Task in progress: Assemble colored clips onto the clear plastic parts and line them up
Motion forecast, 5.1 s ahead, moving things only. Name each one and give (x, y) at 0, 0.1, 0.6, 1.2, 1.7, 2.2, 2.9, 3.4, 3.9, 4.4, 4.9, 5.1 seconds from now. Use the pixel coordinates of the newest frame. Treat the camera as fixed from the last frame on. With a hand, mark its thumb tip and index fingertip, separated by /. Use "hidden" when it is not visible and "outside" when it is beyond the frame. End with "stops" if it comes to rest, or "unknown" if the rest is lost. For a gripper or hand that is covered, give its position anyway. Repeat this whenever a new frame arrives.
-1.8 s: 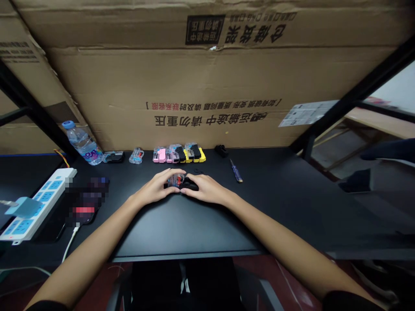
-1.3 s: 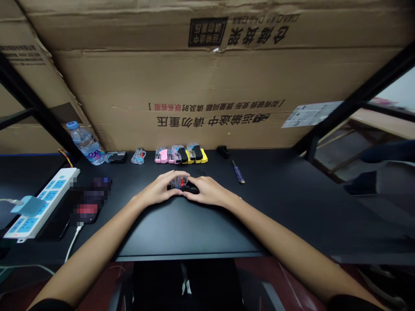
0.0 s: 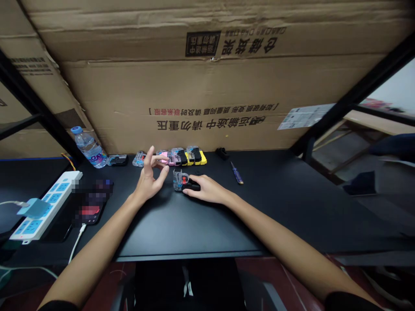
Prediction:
clear plastic part with red and blue insert: (180, 180) (180, 179) (182, 175) (180, 178) (184, 169) (181, 168) (198, 148) (184, 159) (161, 155) stops
black plastic clip: (193, 184) (193, 184) (194, 181) (187, 177) (189, 173) (186, 174) (205, 150) (190, 160) (168, 157) stops
left hand: (168, 168)/(151, 144) (169, 172)/(156, 148) (175, 175)/(177, 155) (180, 179)/(182, 162) (177, 172)/(181, 171) (179, 175)/(175, 183) (174, 172)/(177, 166) (181, 174)/(183, 182) (163, 160)/(164, 170) (164, 156)/(165, 170) (170, 166)/(172, 167) (157, 162)/(160, 163)
right hand: (184, 191)/(186, 186) (184, 191)/(185, 186) (187, 187)/(182, 178) (189, 173)/(187, 166) (187, 175)/(193, 180) (186, 176)/(189, 181) (207, 157)/(208, 149) (193, 165)/(192, 160) (183, 175)/(180, 171) (181, 179)/(177, 173) (182, 179)/(177, 176) (183, 179)/(179, 179)

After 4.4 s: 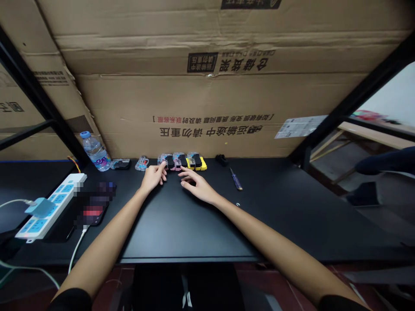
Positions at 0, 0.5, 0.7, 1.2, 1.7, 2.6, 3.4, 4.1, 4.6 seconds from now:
clear plastic part with red and blue insert: (142, 163) (142, 163) (142, 163) (157, 175) (175, 190) (174, 181) stops
black plastic clip: (222, 160) (222, 160) (222, 160) (222, 160) (220, 159) (185, 175) (180, 180) stops
left hand: (166, 161)/(166, 175) (171, 170)/(173, 171) (159, 166)/(162, 167) (152, 172)/(148, 174) (181, 191)/(181, 191) (188, 191)/(183, 167) (184, 192)/(180, 173) (185, 194)/(182, 174) (184, 193)/(183, 175)
right hand: (182, 183)/(178, 177) (182, 183)/(178, 180) (183, 183)/(180, 184) (184, 185)/(180, 187) (219, 165)/(218, 160) (183, 180)/(186, 177) (195, 179)/(190, 179) (186, 178)/(184, 177) (185, 178)/(185, 177)

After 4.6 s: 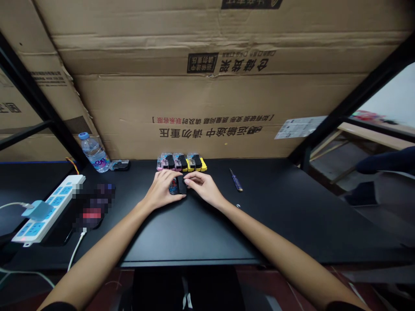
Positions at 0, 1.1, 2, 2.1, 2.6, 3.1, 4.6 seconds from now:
clear plastic part with red and blue insert: (173, 186) (172, 184) (172, 187) (173, 183) (170, 178) stops
black plastic clip: (182, 185) (181, 181) (176, 177) (180, 179) (182, 183) stops
left hand: (184, 195)/(183, 176) (184, 192)/(180, 171) (170, 167)/(177, 187) (173, 169)/(180, 187) (179, 177)/(183, 188) stops
right hand: (184, 180)/(185, 179) (197, 181)/(192, 182) (192, 178)/(188, 174) (189, 181)/(186, 175) (186, 184)/(187, 180) stops

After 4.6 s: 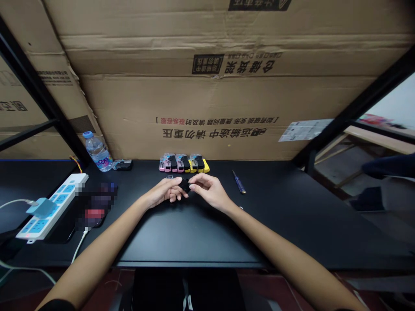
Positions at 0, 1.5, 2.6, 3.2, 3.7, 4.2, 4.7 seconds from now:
clear plastic part with red and blue insert: (172, 180) (171, 180) (176, 184) (180, 183) stops
black plastic clip: (184, 185) (181, 178) (201, 180) (194, 185) stops
left hand: (183, 177)/(185, 191) (187, 191)/(181, 169) (181, 192)/(176, 173) (183, 191)/(183, 172) (183, 193)/(184, 174) stops
right hand: (189, 186)/(191, 184) (192, 178)/(186, 180) (191, 180)/(194, 177) (186, 189)/(188, 190) stops

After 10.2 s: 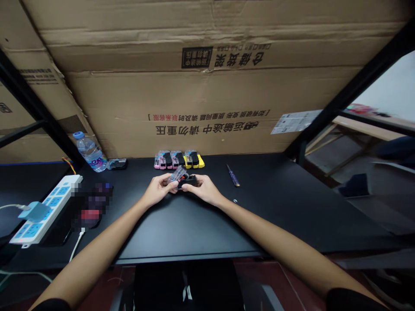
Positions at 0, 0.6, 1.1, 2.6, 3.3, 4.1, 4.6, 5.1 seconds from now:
left hand: (179, 182)/(180, 179) (178, 179)/(179, 180) (178, 177)/(178, 181) (177, 182)/(178, 180) (178, 183)/(178, 177) (170, 171)/(173, 164) (175, 175)/(172, 165) (178, 175)/(173, 168)
right hand: (182, 186)/(184, 186) (183, 182)/(182, 183) (183, 182)/(181, 184) (183, 181)/(184, 181) (183, 180)/(183, 179) (187, 181)/(183, 171) (186, 179)/(181, 168) (183, 183)/(179, 170)

